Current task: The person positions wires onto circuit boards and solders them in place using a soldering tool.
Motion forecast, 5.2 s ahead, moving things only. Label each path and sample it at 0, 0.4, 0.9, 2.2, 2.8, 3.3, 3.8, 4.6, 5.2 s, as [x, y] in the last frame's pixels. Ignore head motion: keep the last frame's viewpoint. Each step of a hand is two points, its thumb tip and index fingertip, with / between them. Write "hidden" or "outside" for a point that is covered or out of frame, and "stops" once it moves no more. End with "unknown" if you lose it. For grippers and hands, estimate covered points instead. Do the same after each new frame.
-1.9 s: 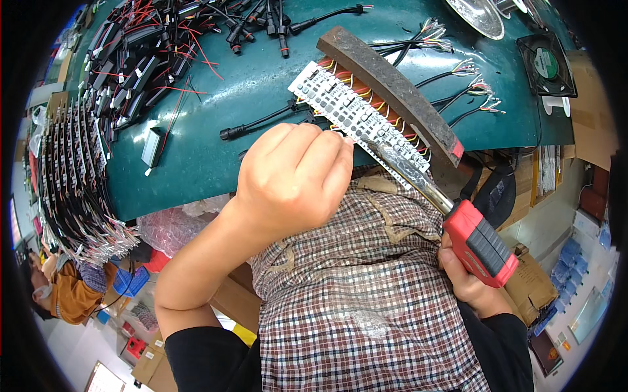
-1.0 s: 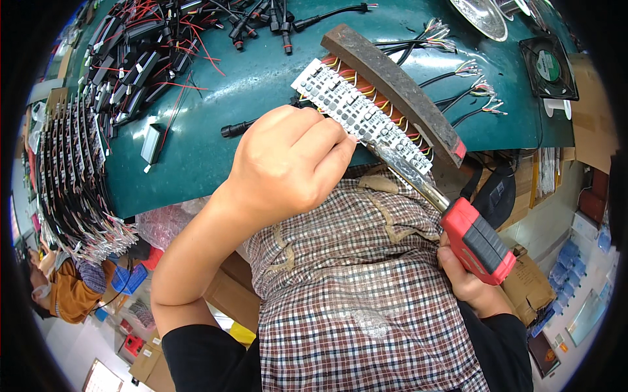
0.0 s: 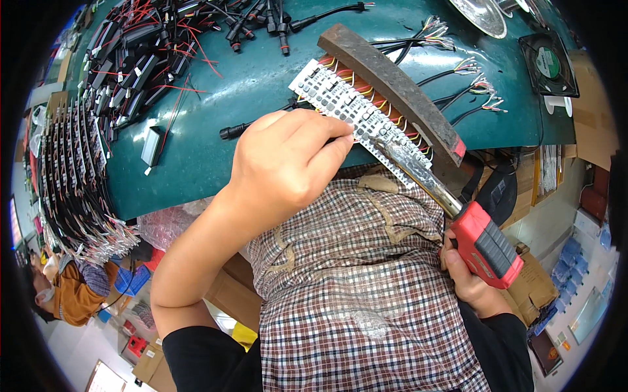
red soldering gun: [472, 227] [468, 227] [466, 226] [595, 197] [528, 211] [494, 183] [493, 146] [483, 148] [501, 153]
left hand: [335, 154]/[343, 140] [338, 152]/[347, 139] [339, 154]/[349, 142] [288, 114]/[289, 95] outside [268, 8]/[258, 9] [373, 146]/[377, 121] [391, 223]/[386, 200] [413, 216]/[407, 195]
right hand: [440, 254]/[442, 237] [437, 257]/[439, 242] [436, 254]/[437, 236] [569, 197]/[584, 192] [505, 223]/[519, 221] [462, 211]/[476, 194] [425, 193]/[462, 154] [402, 209]/[431, 162] [425, 203]/[454, 164]

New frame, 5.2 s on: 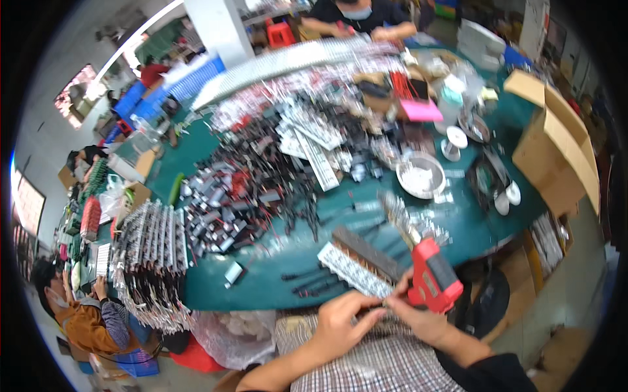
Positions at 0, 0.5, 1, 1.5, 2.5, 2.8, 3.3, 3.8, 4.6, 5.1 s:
red soldering gun: [429, 265] [441, 263] [430, 264] [428, 263] [439, 315] [436, 314] [436, 314] [445, 314] [451, 316] [441, 316]
left hand: [381, 311]/[376, 301] [373, 304]/[371, 299] [370, 299]/[368, 292] [369, 314]/[368, 301] [350, 296]/[351, 288] stops
right hand: [387, 304]/[400, 280] [386, 299]/[403, 271] [384, 300]/[394, 273] [385, 303]/[396, 274] [424, 340]/[424, 325] [422, 339]/[421, 324] [422, 340]/[421, 327] [426, 340]/[425, 327] [430, 345]/[430, 331] [424, 343]/[423, 330]

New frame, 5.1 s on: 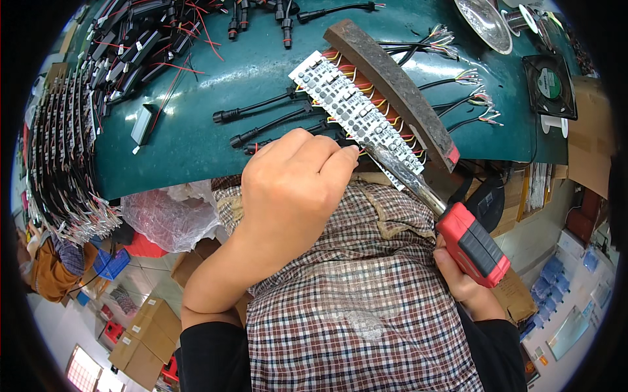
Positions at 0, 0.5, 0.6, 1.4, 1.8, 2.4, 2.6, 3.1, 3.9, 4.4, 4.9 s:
red soldering gun: [459, 229] [465, 233] [465, 233] [472, 235] [475, 233] [477, 236] [473, 237] [463, 234] [468, 239] [462, 235] [471, 240]

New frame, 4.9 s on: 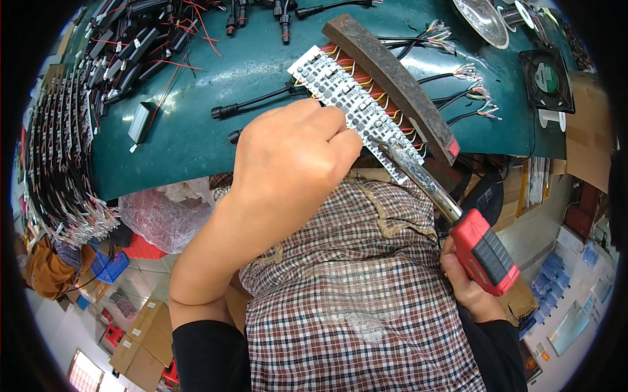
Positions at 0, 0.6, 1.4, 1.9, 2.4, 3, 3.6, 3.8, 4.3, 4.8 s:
black connector cable: hidden [320, 134] [324, 150] [328, 151] [328, 152] [322, 145] [338, 150] [342, 152] hidden hidden
left hand: [341, 153]/[343, 143] [352, 145]/[343, 134] [352, 150]/[343, 142] [352, 150]/[344, 142] [352, 150]/[344, 143] [347, 150]/[344, 140] [351, 154]/[352, 143] [353, 154]/[354, 144] stops

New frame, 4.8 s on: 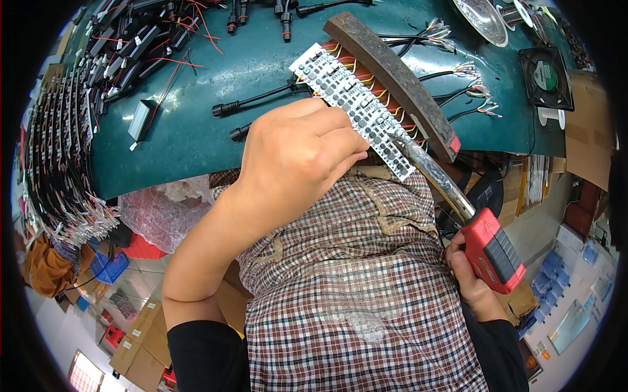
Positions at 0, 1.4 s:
red soldering gun: [483, 233] [500, 199]
left hand: [354, 153]/[357, 145] [353, 103]/[339, 91]
right hand: [443, 260]/[447, 247] [454, 225]/[459, 200]

